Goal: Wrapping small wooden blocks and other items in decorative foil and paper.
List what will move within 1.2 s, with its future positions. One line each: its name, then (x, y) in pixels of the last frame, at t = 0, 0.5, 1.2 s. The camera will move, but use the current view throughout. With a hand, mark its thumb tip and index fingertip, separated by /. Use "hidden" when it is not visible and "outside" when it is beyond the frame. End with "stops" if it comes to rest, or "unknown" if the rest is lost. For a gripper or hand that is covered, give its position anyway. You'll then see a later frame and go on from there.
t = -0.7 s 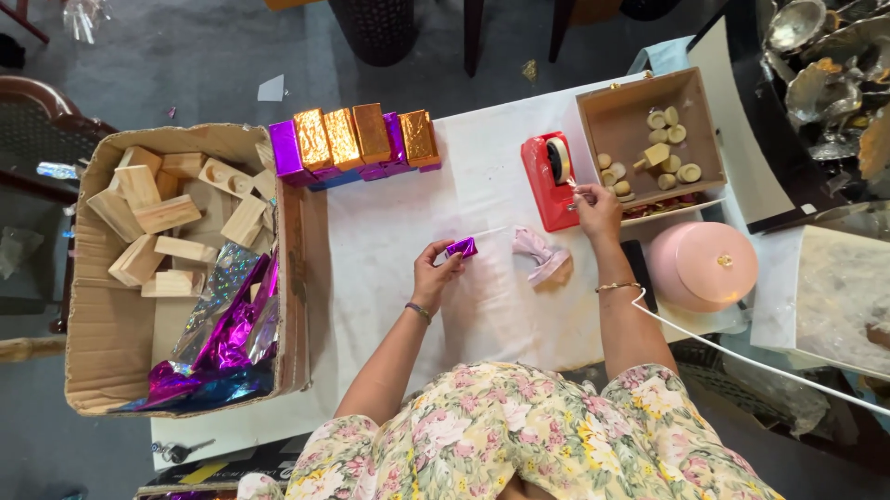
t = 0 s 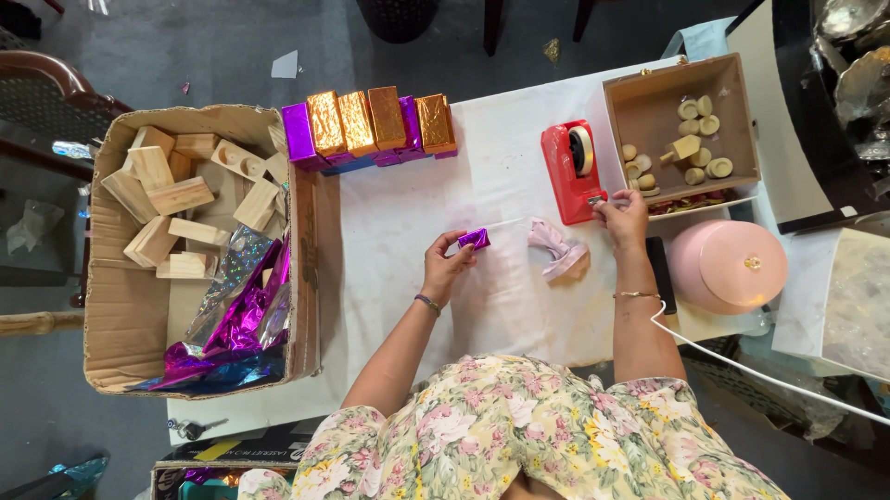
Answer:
small piece of clear tape: (598, 201) (598, 218) (493, 249)
right hand: (599, 202)/(614, 194) (596, 218)/(597, 214) (497, 244)/(517, 231)

